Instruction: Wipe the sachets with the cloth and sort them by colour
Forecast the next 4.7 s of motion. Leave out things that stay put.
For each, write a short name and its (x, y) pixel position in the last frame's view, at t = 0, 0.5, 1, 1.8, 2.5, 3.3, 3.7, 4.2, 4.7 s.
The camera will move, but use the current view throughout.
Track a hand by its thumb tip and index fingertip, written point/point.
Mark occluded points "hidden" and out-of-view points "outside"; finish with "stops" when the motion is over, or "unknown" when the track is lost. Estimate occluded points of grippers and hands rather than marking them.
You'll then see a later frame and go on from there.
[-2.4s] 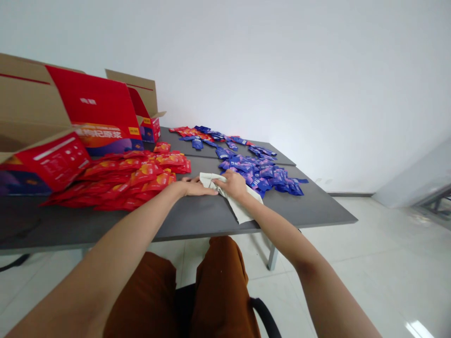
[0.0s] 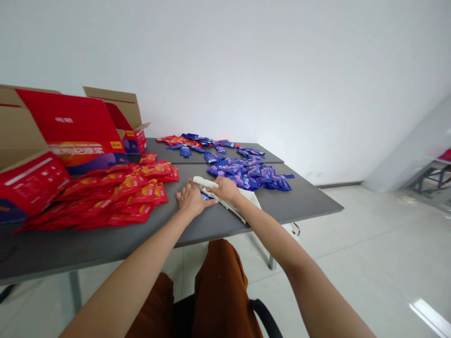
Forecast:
white cloth: (225, 198) (225, 201) (226, 202) (227, 200) (227, 201) (232, 197) (229, 194) (215, 199) (219, 203)
blue sachet: (206, 196) hidden hidden hidden hidden (212, 189) (199, 188) (194, 193) (190, 193)
left hand: (216, 199)/(195, 180) (214, 197)/(198, 185) (215, 199)/(200, 188) (215, 198)/(194, 181) (215, 199)/(190, 178) (211, 192)/(204, 185) (188, 187)/(187, 181) (189, 188)/(193, 186) (199, 189)/(196, 190)
right hand: (206, 189)/(212, 187) (204, 195)/(209, 191) (205, 195)/(210, 190) (206, 194)/(211, 192) (208, 197)/(210, 194) (221, 182)/(227, 181) (219, 175)/(223, 177) (200, 192)/(205, 187) (202, 201)/(208, 199)

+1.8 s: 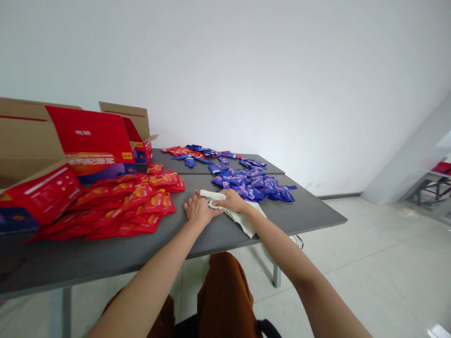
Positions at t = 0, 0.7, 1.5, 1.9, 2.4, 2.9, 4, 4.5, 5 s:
white cloth: (233, 211) (233, 212) (237, 208) (234, 205) (222, 209) (226, 214) (241, 220) (241, 221) (241, 217)
blue sachet: hidden hidden (219, 200) (206, 198) (200, 203) (197, 203) hidden (236, 171) hidden
left hand: (221, 209)/(201, 191) (221, 209)/(197, 189) (217, 203)/(210, 195) (195, 198)/(194, 192) (196, 198)/(199, 196) (206, 199)/(203, 201) unknown
right hand: (213, 205)/(217, 202) (214, 208)/(216, 205) (226, 193)/(232, 192) (226, 186)/(229, 188) (207, 203)/(211, 198) (209, 212)/(214, 209) (206, 216)/(210, 209) stops

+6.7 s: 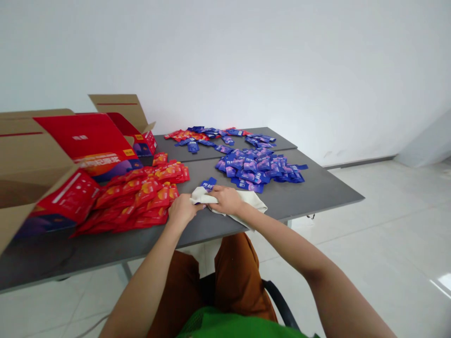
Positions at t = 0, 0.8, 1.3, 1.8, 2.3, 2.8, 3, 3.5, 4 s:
white cloth: (225, 203) (220, 201) (219, 202) (227, 195) (221, 200) (218, 203) (222, 203) (230, 198) (214, 205)
blue sachet: (209, 187) (199, 197) (199, 197) (204, 195) (203, 195) (201, 197) (200, 197) (203, 190) (206, 175)
right hand: (210, 203)/(208, 197) (197, 195)/(205, 191) (198, 198)/(205, 194) (204, 182)/(213, 181) (199, 192)/(207, 191) (197, 199)/(203, 195) (197, 194)/(205, 190) (205, 188)/(214, 189) (196, 197)/(203, 198)

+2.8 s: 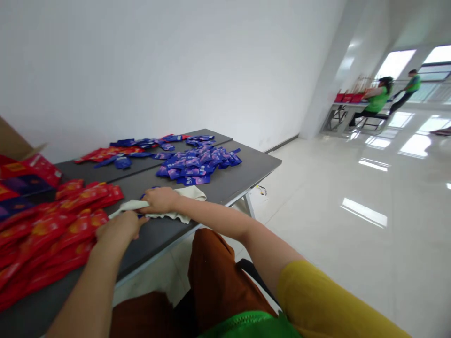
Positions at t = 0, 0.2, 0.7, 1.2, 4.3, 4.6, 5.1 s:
white cloth: (166, 208) (171, 206) (178, 198) (158, 209) (202, 220) (194, 219) (175, 209)
blue sachet: (143, 211) (142, 212) (143, 203) (141, 184) (228, 171) (224, 173) (224, 173)
right hand: (135, 213)/(144, 207) (134, 207)/(146, 201) (143, 197)/(157, 196) (130, 208)/(141, 208) (195, 207)/(192, 206) (191, 205)/(191, 200) (192, 207)/(185, 200)

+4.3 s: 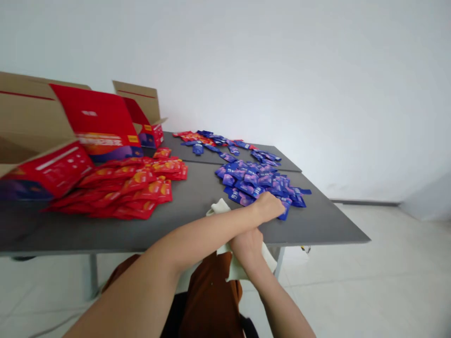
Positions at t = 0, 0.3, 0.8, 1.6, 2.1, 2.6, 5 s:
white cloth: (233, 246) (226, 239) (215, 215) (222, 224) (230, 206) (209, 225) (221, 223)
blue sachet: (198, 149) (198, 149) (198, 149) (204, 136) (188, 202) (191, 220) hidden
left hand: (275, 209)/(274, 213) (248, 167)/(244, 169) unknown
right hand: (232, 228)/(230, 222) (231, 224)/(232, 218) (229, 224)/(227, 212) (226, 213)/(227, 209) (237, 189)/(237, 192) (186, 206)/(194, 192) (195, 214)/(205, 210)

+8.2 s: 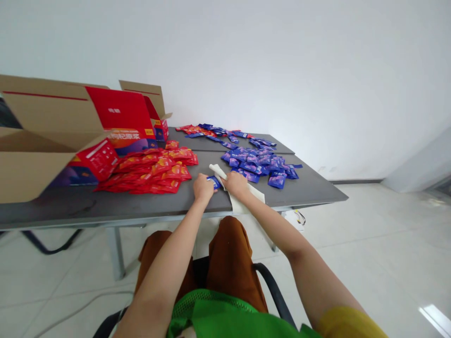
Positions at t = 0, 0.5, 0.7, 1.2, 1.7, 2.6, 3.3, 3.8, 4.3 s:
white cloth: (236, 191) (233, 192) (238, 189) (247, 178) (243, 193) (228, 190) (226, 193) stops
blue sachet: (214, 183) (219, 181) (221, 180) (225, 178) (225, 188) (214, 143) (249, 174) stops
right hand: (219, 175)/(226, 179) (216, 185)/(220, 186) (225, 179)/(229, 178) (240, 166)/(241, 168) (228, 180)/(234, 181) (206, 174)/(212, 174) unknown

